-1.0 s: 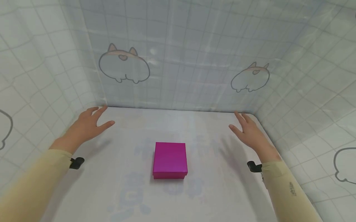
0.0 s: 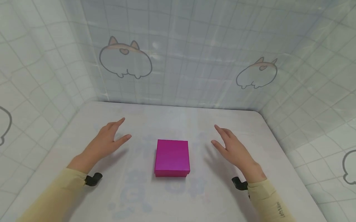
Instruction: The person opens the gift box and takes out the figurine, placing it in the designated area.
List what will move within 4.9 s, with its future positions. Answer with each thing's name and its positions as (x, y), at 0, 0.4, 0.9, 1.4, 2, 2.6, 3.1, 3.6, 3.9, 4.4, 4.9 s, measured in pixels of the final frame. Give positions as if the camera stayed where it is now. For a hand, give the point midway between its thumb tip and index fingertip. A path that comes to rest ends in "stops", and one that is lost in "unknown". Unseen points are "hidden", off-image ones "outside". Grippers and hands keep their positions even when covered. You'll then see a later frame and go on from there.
magenta gift box lid: (172, 156) (172, 156) (172, 156) (172, 156) (172, 156) (172, 154) (172, 151) (167, 142) (159, 134) (144, 131) (140, 135)
left hand: (120, 128) (132, 132) (140, 138) (150, 150) (153, 152) (153, 150) (152, 146) (146, 140) (137, 136) (125, 138) (118, 143)
right hand: (210, 135) (201, 139) (192, 146) (184, 154) (181, 157) (182, 156) (183, 153) (177, 145) (170, 139) (157, 141) (152, 142)

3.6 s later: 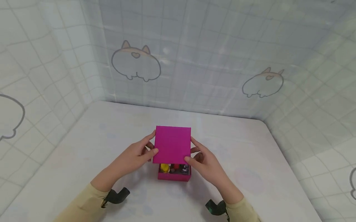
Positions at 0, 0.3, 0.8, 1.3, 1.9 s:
magenta gift box lid: (172, 145) (165, 137) (151, 133) (147, 137) (132, 141)
left hand: (152, 142) (143, 138) (132, 139) (125, 143) (108, 151)
right hand: (182, 149) (175, 143) (163, 144) (158, 144) (139, 154)

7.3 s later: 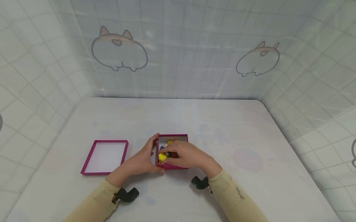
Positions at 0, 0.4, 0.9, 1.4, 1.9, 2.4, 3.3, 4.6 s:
yellow and white figurine: (162, 158) (163, 155) (165, 151) (167, 144) (168, 140) (169, 137) (177, 135) (224, 130)
right hand: (157, 159) (158, 154) (159, 149) (162, 142) (165, 141) (168, 143) (169, 137) (218, 131)

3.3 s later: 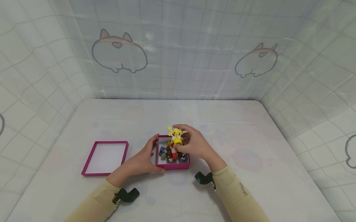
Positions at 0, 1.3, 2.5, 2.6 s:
yellow and white figurine: (176, 136) (223, 131) (245, 127) (246, 126)
right hand: (169, 138) (217, 132) (241, 128) (242, 127)

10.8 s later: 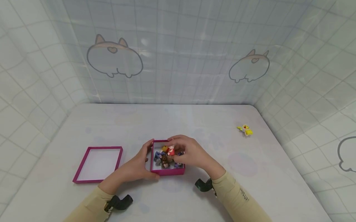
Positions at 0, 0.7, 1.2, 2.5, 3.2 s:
pink piglet figurine: (171, 150) (174, 144) (176, 141) (204, 136) (221, 134)
right hand: (164, 153) (165, 146) (167, 142) (197, 136) (216, 134)

